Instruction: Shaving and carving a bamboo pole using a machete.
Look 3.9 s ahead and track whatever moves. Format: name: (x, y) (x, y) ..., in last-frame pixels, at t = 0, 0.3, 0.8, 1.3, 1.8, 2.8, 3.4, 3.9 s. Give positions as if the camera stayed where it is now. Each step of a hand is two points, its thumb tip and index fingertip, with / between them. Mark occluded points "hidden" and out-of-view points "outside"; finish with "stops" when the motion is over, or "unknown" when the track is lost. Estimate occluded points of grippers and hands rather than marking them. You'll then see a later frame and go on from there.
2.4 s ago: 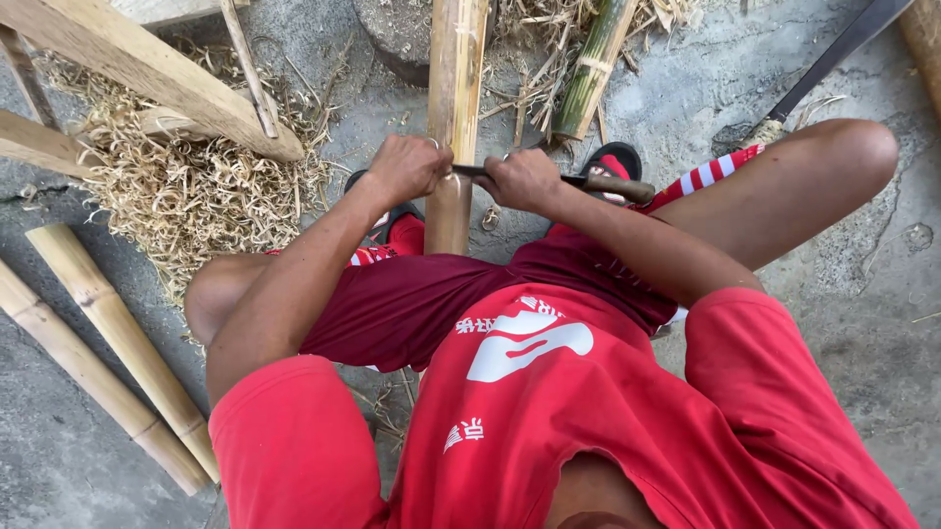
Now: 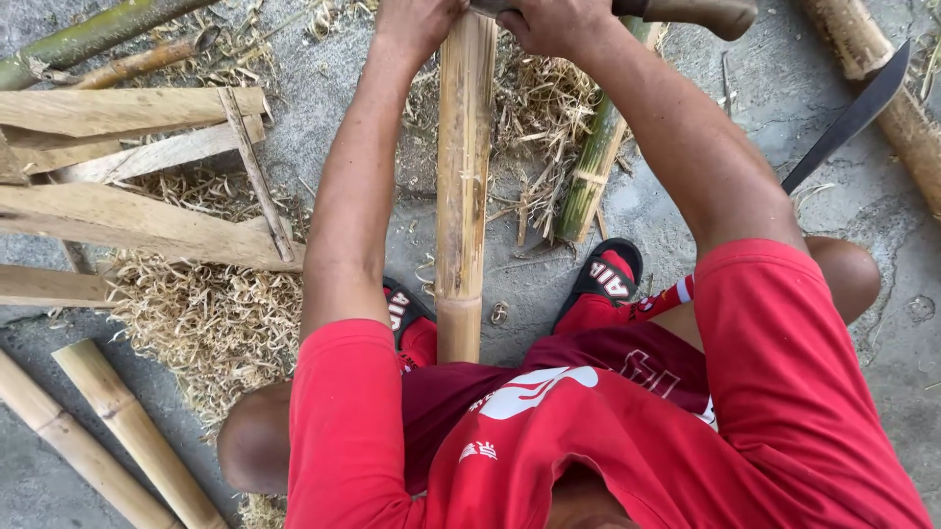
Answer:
knife with wooden handle: (606, 4) (598, 34) (586, 96) (597, 42) (588, 104) (571, 205) (569, 197) (563, 237)
left hand: (463, 1)/(446, 6) (458, 28)/(450, 30) (457, 95)/(438, 104) (461, 29)/(453, 30) (458, 90)/(449, 90) (450, 205)/(444, 201) (452, 186)/(447, 180) (449, 230)/(446, 222)
right hand: (506, 22)/(514, 3) (504, 41)/(519, 26) (493, 106)/(518, 99) (507, 38)/(520, 32) (498, 102)/(520, 96) (484, 213)/(509, 208) (489, 199)/(510, 191) (487, 240)/(503, 229)

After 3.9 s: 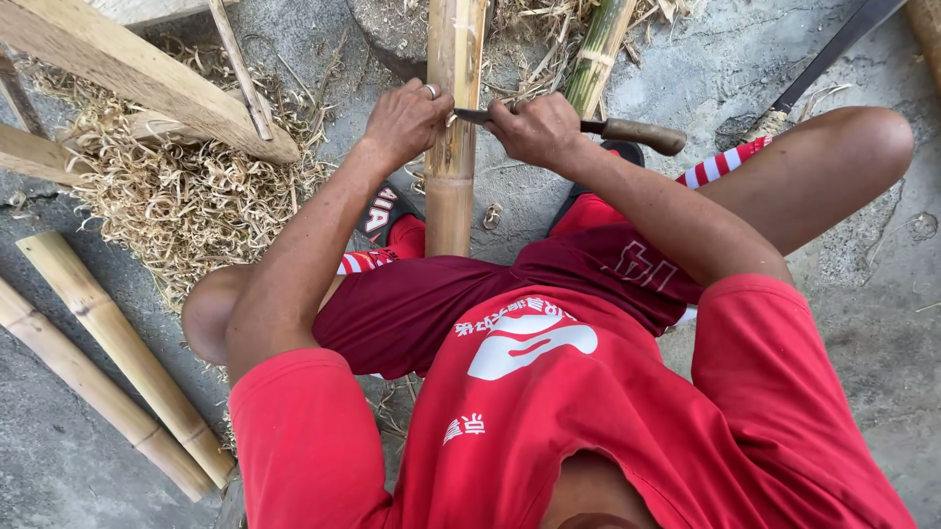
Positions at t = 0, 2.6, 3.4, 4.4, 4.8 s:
knife with wooden handle: (568, 125) outside outside outside (574, 26)
left hand: (444, 117)/(441, 107) outside outside outside (455, 12)/(451, 0)
right hand: (485, 125)/(503, 114) outside outside outside (492, 25)/(521, 21)

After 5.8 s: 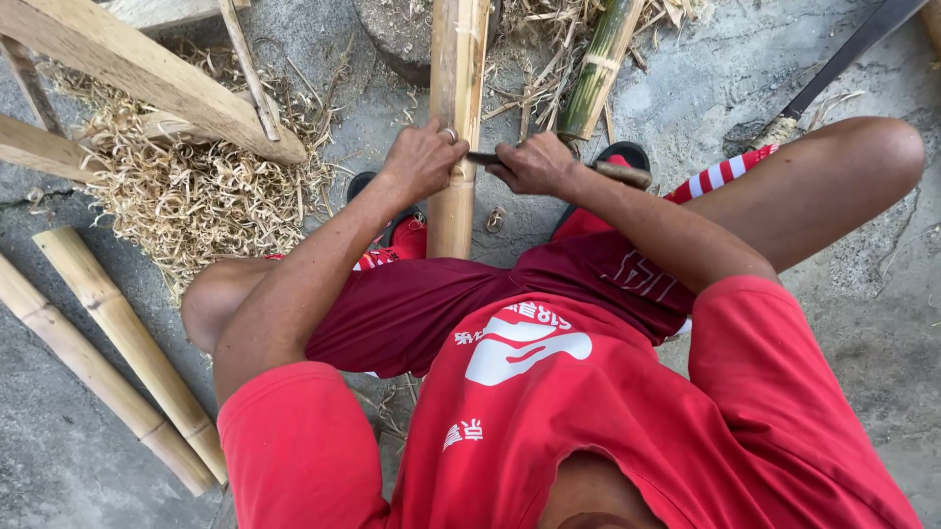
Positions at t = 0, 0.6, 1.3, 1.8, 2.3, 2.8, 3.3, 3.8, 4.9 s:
knife with wooden handle: (559, 166) (559, 157) outside outside outside outside outside outside (569, 122)
left hand: (450, 166)/(452, 153) (454, 152)/(449, 152) outside outside outside outside outside outside (458, 112)/(456, 111)

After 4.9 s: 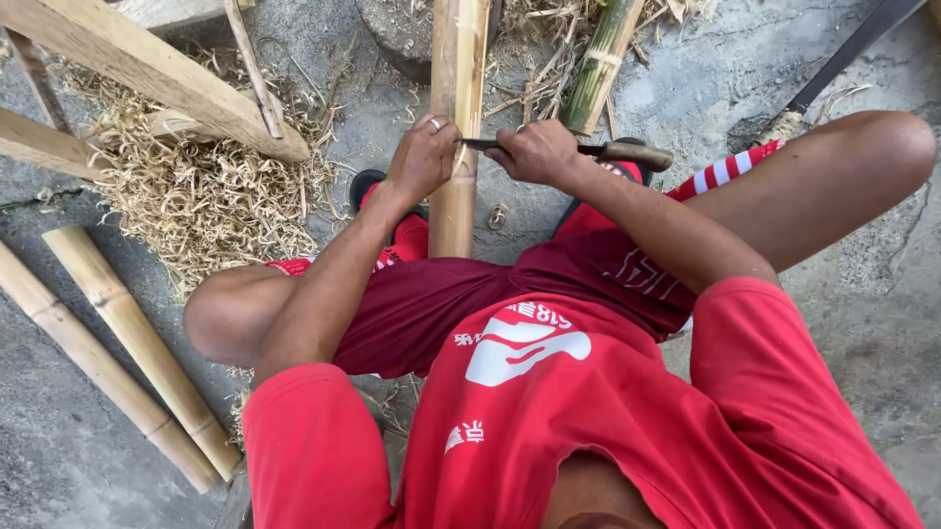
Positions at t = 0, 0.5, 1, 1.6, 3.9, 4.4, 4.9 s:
knife with wooden handle: (566, 148) (564, 175) (582, 151) (618, 99) hidden hidden outside
left hand: (457, 140)/(455, 139) (452, 173)/(450, 176) (434, 138)/(422, 110) (474, 221)/(430, 121) unknown
right hand: (488, 153)/(515, 148) (488, 185)/(511, 180) (509, 191)/(529, 184) (553, 82)/(581, 92) unknown

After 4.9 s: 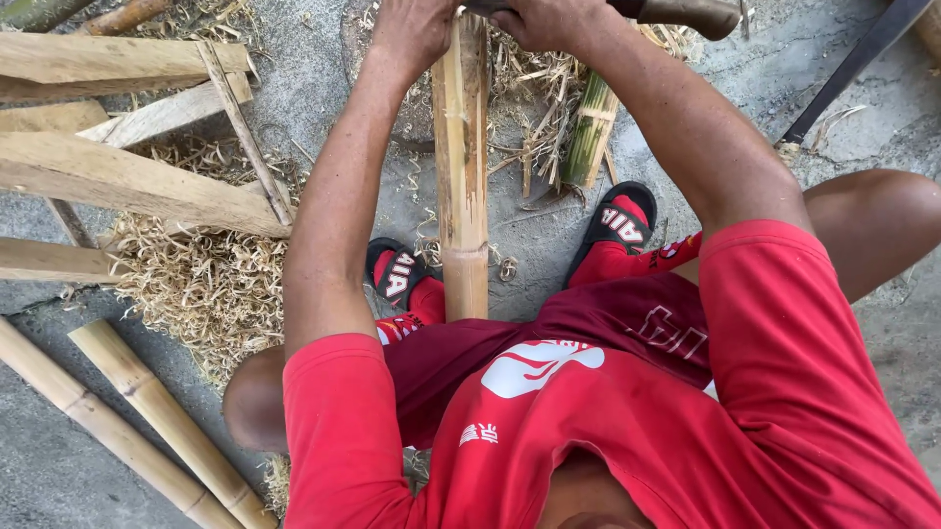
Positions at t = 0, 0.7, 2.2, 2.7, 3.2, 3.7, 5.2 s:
knife with wooden handle: (603, 4) (593, 53) (584, 159) (579, 229) (589, 126) (584, 106) (566, 239)
left hand: (443, 5)/(459, 8) (441, 37)/(456, 41) (456, 165)/(458, 159) (467, 248)/(465, 240) (463, 102)/(464, 92) (465, 86)/(464, 90) (458, 249)/(454, 248)
right hand: (496, 27)/(505, 16) (498, 59)/(526, 55) (498, 171)/(521, 165) (502, 247)/(523, 239) (509, 123)/(535, 120) (500, 107)/(525, 103) (495, 253)/(520, 244)

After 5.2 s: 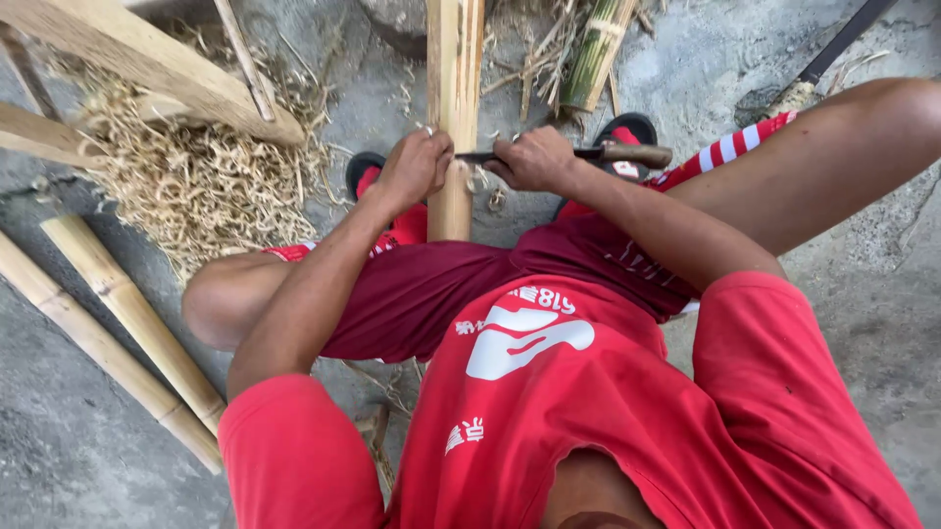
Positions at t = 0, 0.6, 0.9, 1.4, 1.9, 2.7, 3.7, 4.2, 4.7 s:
knife with wooden handle: (562, 154) (586, 109) (591, 99) (573, 120) (558, 143) (547, 122) hidden hidden outside
left hand: (448, 154)/(444, 154) (448, 103)/(443, 93) (458, 182)/(460, 183) (370, 86)/(355, 45) (416, 82)/(405, 52) (422, 79)/(411, 73) unknown
right hand: (487, 165)/(514, 159) (508, 125)/(536, 123) (520, 87)/(545, 90) (500, 116)/(524, 119) (483, 158)/(504, 155) (496, 119)/(507, 125) unknown

